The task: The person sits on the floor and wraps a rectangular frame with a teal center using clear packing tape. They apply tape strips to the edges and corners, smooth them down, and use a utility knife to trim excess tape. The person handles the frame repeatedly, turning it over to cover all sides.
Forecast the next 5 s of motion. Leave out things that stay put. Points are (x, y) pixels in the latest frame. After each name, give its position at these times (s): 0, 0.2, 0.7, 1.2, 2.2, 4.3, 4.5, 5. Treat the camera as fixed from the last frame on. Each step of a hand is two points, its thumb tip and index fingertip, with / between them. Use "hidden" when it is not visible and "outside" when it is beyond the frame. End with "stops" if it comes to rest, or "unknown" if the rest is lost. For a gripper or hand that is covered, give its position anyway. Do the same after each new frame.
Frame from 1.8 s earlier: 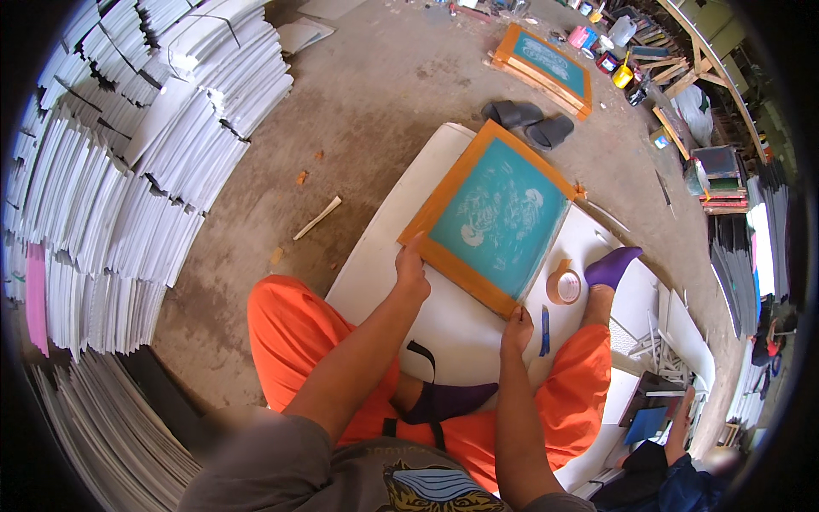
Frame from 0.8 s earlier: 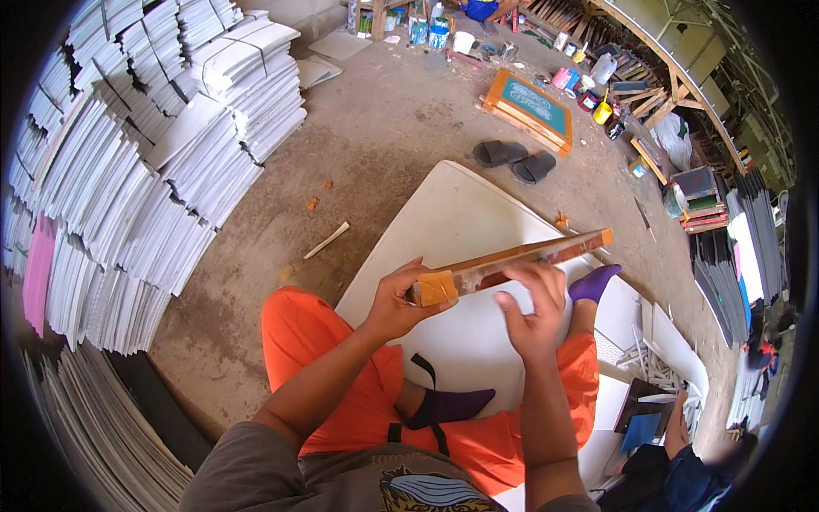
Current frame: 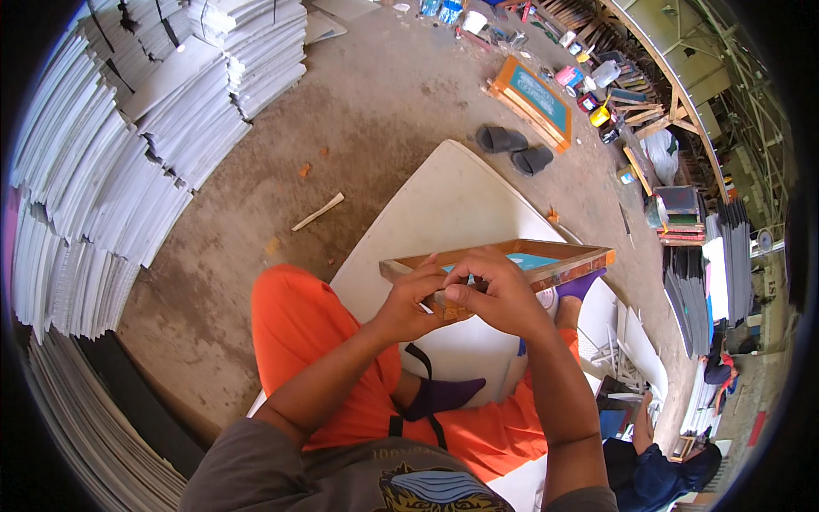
wooden screen frame with teal mesh: (505, 266) (509, 267) (500, 269) (524, 260) (506, 252) (496, 253) stops
blue utility knife: (522, 346) (522, 346) (522, 346) (511, 327) (465, 268) (479, 205) stops
left hand: (463, 315)/(464, 288) (463, 317)/(464, 290) (456, 317)/(454, 283) (439, 299)/(433, 265) (457, 285)/(445, 261) (380, 195)/(375, 206) (352, 205)/(344, 215) (343, 212)/(338, 221)
right hand: (447, 290)/(455, 286) (449, 291)/(456, 287) (553, 265)/(550, 259) (510, 334)/(520, 334) (502, 276)/(482, 259) (492, 214)/(492, 202) (493, 211)/(493, 198) (492, 208)/(493, 195)

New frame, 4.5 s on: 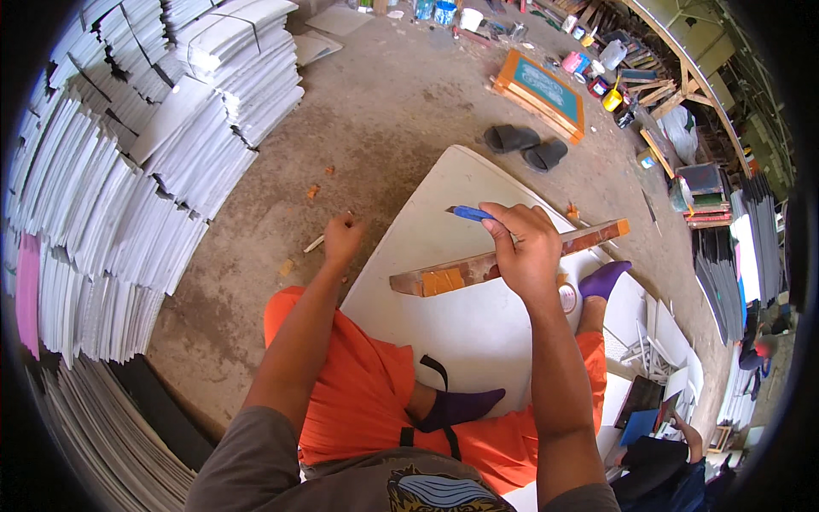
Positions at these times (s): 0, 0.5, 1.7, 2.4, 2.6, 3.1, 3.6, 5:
wooden screen frame with teal mesh: (493, 264) (498, 261) (498, 252) (507, 248) stops
blue utility knife: (471, 214) (473, 211) (472, 200) (466, 192) stops
left hand: (363, 222)/(356, 233) (356, 230)/(352, 239) (376, 231)/(393, 211) (449, 240)/(440, 243) (446, 232)/(438, 242) (412, 225)/(422, 245) (425, 247)/(432, 236) (430, 211)/(404, 248)
right hand: (491, 221)/(490, 208) (490, 219)/(490, 205) (489, 207)/(490, 195) (480, 196)/(480, 186) (478, 194)/(478, 183) (474, 190)/(476, 180) (478, 193)/(479, 181) (471, 184)/(470, 176)

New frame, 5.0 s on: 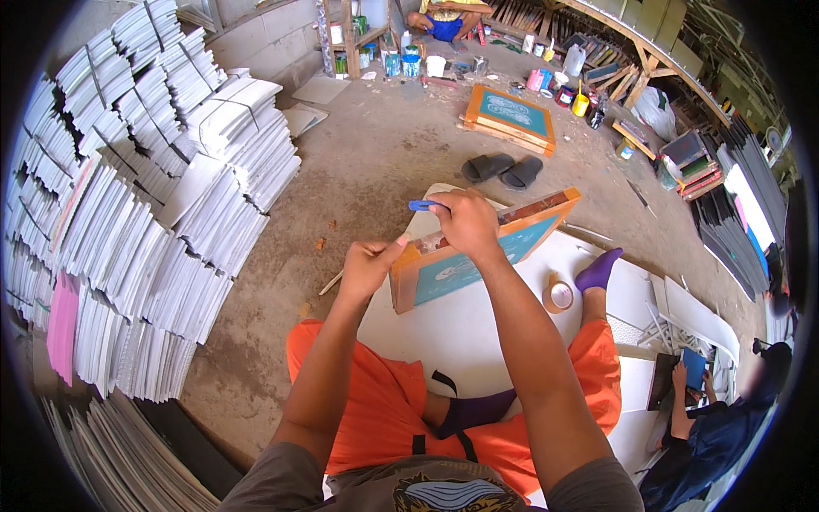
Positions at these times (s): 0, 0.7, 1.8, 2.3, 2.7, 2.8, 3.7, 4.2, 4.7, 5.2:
wooden screen frame with teal mesh: (480, 253) (477, 250) (447, 262) (430, 277) (441, 290) (443, 291) (463, 288) (461, 288) (469, 281) (469, 284)
roll of packing tape: (558, 294) (558, 294) (558, 294) (558, 294) (558, 294) (558, 294) (558, 294) (558, 294) (558, 294) (566, 279)
blue utility knife: (424, 206) (425, 190) (561, 337) (561, 337) (544, 328) (552, 332) (572, 335) stops
left hand: (403, 233)/(390, 267) (373, 244)/(398, 245) (337, 230)/(367, 228) (327, 224)/(348, 236) (370, 222)/(371, 241) (370, 225)/(368, 242) (384, 286)/(379, 285) (376, 297)/(374, 304) (396, 297)/(390, 287) (391, 300)/(384, 289)
right hand: (435, 207)/(434, 201) (434, 193)/(432, 186) (541, 317)/(562, 298) (522, 303)/(521, 314) (531, 349)/(537, 340) (543, 355)/(551, 342) (529, 348)/(530, 352) (526, 348)/(532, 348) (538, 337)/(540, 336) (557, 294)/(561, 285)

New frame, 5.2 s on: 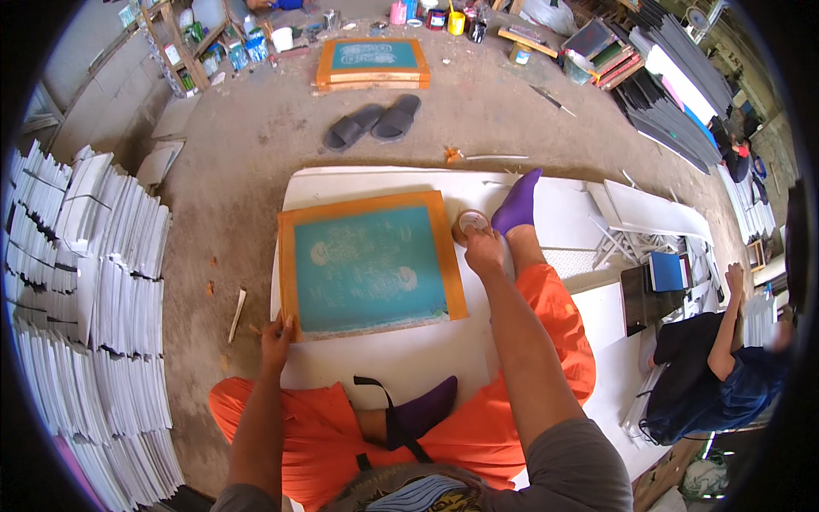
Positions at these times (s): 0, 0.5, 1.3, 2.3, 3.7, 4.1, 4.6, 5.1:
roll of packing tape: (470, 227) (431, 324) (424, 410) (438, 411) (429, 338) (450, 323) (461, 320) (468, 334)
left hand: (290, 322)/(281, 311) (361, 276)/(369, 266) (412, 299)/(438, 315) (410, 347)/(410, 345) (288, 316)/(289, 319) (280, 322)/(281, 325) (282, 321)/(284, 325) (272, 316)/(276, 318)
right hand: (469, 242)/(470, 230) (473, 307)/(470, 290) (473, 358)/(469, 344) (450, 386)/(448, 354) (464, 321)/(457, 287) (477, 314)/(475, 286) (479, 302)/(482, 285) (461, 308)/(458, 303)

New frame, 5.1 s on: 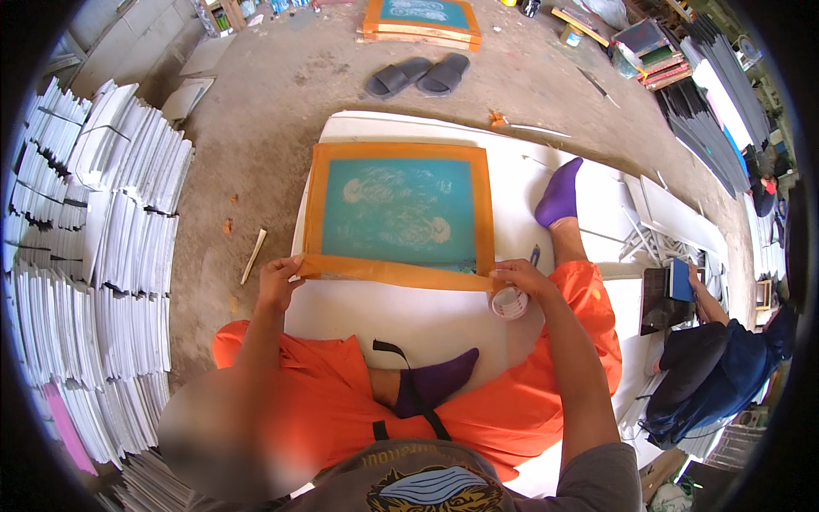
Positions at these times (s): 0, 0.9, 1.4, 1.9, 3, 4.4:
roll of packing tape: (509, 301) (513, 257) (512, 258) (513, 258) (512, 257) (504, 257)
left hand: (297, 257)/(301, 261) (289, 229)/(290, 232) stops
right hand: (493, 276)/(490, 271) (502, 255)/(504, 244) (505, 252)/(506, 244) (506, 249)/(513, 248) (503, 248)/(511, 247) (496, 248)/(506, 247)

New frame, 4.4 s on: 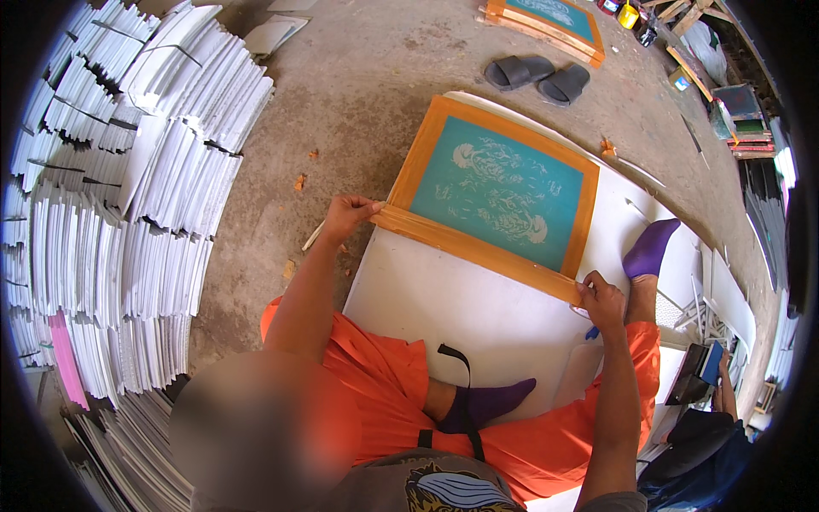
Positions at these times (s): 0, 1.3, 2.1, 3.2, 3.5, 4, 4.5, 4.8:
left hand: (380, 204)/(376, 209) (379, 205)/(380, 214) (372, 193)/(370, 191) (398, 201)/(385, 182) (398, 201)/(386, 183) (395, 201)/(386, 184) stops
right hand: (581, 285)/(588, 287) (579, 285)/(587, 286) (583, 285)/(592, 287) (582, 277)/(584, 275) (583, 276)/(584, 275) (568, 281)/(587, 280) (574, 305)/(592, 280) (577, 306)/(589, 287)

